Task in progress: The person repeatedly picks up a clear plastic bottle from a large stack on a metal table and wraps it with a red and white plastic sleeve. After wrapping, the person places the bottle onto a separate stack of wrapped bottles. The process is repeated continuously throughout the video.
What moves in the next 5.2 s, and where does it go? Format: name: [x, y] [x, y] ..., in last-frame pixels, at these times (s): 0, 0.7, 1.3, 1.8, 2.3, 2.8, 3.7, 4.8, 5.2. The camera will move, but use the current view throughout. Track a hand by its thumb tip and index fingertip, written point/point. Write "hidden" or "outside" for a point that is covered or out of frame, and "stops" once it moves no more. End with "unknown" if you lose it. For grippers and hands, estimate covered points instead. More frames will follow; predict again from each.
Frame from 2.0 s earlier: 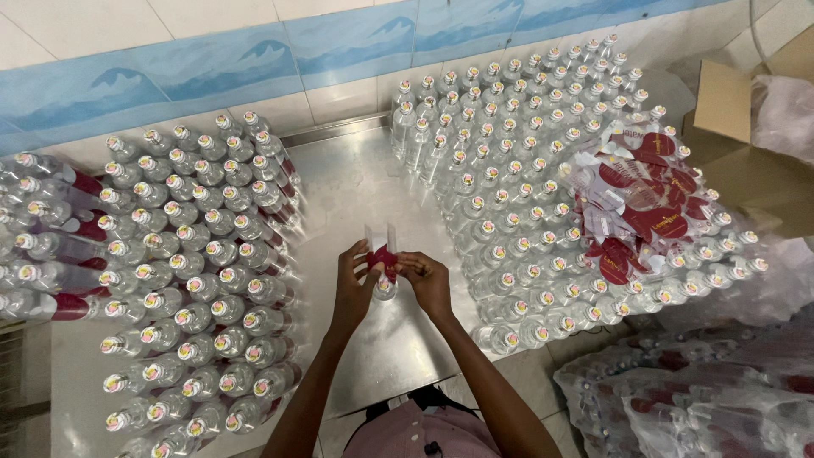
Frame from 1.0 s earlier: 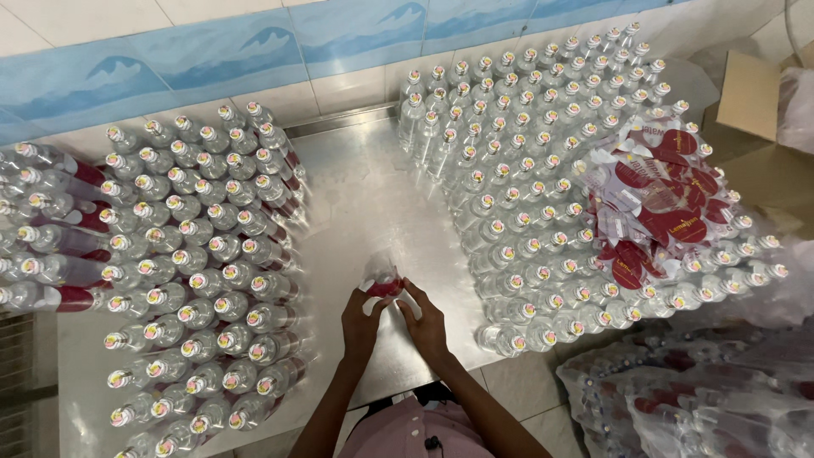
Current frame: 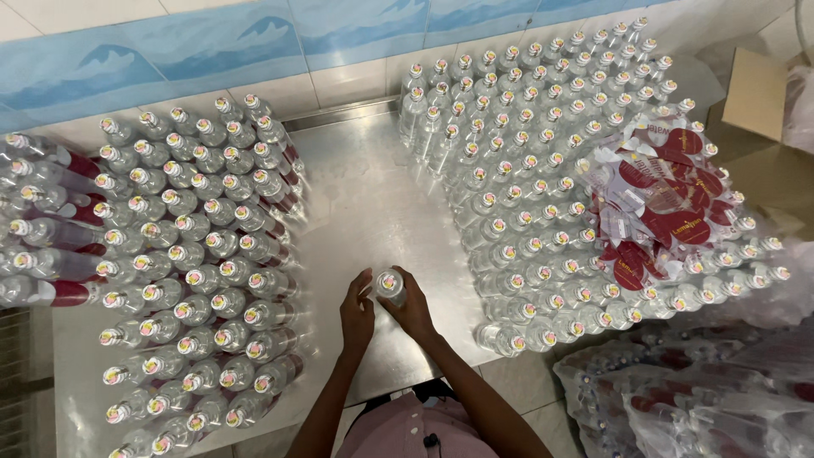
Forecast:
clear plastic bottle: [390, 288] [391, 288] [345, 252] [294, 214] [285, 214] stops
red and white plastic sleeve: [390, 294] [391, 295] [353, 260] [302, 222] [296, 222] stops
clear plastic bottle: [501, 338] [501, 338] [501, 338] [501, 338] [501, 338] [487, 334] [420, 280] stops
red and white plastic sleeve: hidden hidden hidden hidden hidden hidden [688, 174] [405, 263] [406, 256]
left hand: [368, 301]/[369, 271] [400, 290]/[388, 269] [350, 249]/[336, 234] [286, 211]/[277, 198] [406, 249]/[404, 231] [498, 343]/[499, 326] [423, 284]/[422, 265] [424, 265]/[401, 259] [433, 262]/[408, 238]
right hand: [377, 300]/[393, 265] [379, 300]/[391, 268] [406, 322]/[424, 288] [449, 343]/[460, 317] [540, 316]/[537, 299] [669, 229]/[668, 215] [670, 176]/[677, 172] [422, 275]/[422, 261] [431, 268]/[426, 257]

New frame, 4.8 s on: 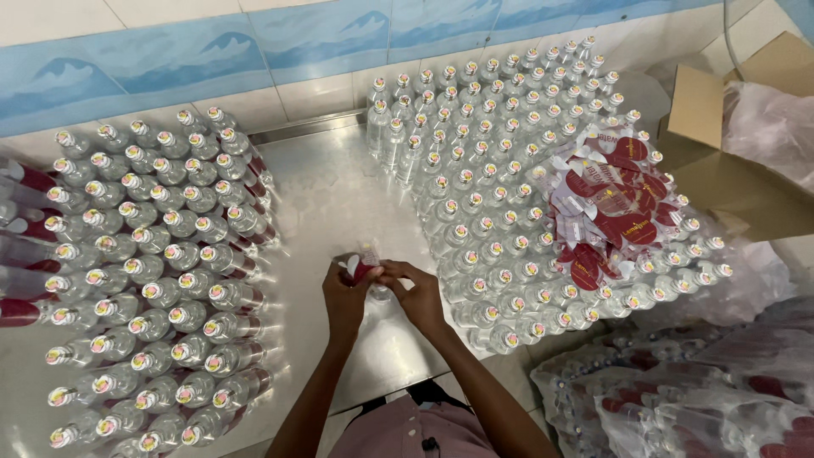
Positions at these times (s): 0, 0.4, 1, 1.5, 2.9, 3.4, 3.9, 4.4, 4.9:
red and white plastic sleeve: [364, 267] [366, 260] [375, 257] [364, 255] [386, 281] [386, 286] [388, 283] [383, 294] [383, 296]
left hand: [383, 268]/[360, 263] [393, 266]/[369, 244] [384, 264]/[374, 254] [383, 269]/[364, 264] [360, 289]/[355, 275] [394, 292]/[372, 263] [388, 298]/[366, 266] [382, 303]/[363, 266] [395, 304]/[370, 270]
right hand: [382, 279]/[381, 265] [391, 272]/[386, 261] [398, 279]/[390, 273] [389, 277]/[393, 260] [403, 285]/[399, 280] [394, 294]/[392, 280] [388, 301]/[400, 257] [373, 306]/[390, 256] [373, 305]/[379, 270]

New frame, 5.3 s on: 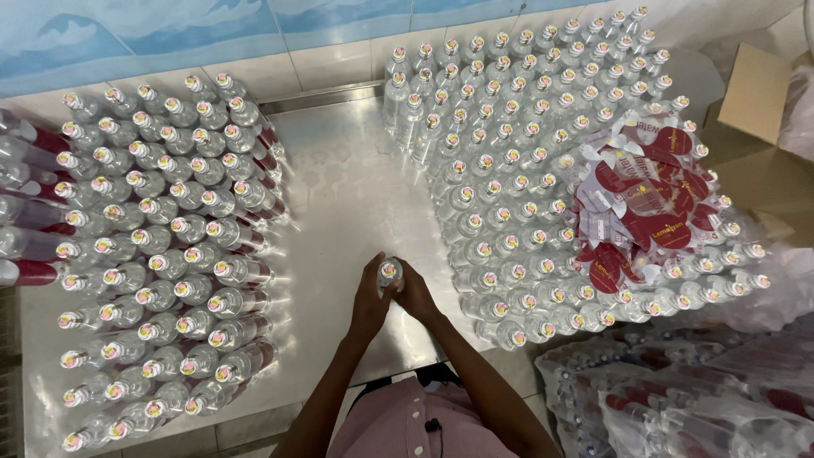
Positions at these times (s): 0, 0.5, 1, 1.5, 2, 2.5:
clear plastic bottle: [389, 275] [388, 273] [328, 249] [272, 224] [279, 223] [279, 223]
red and white plastic sleeve: [389, 284] [388, 282] [340, 255] [287, 231] [299, 227] [299, 227]
left hand: [398, 279]/[384, 255] [397, 279]/[383, 260] [328, 249]/[311, 236] [263, 220]/[242, 211] [464, 293]/[463, 274] [516, 353]/[525, 334]
right hand: [382, 286]/[386, 256] [381, 288]/[387, 256] [405, 305]/[418, 265] [499, 290]/[511, 262] [620, 249]/[623, 235] [599, 212]/[603, 197]

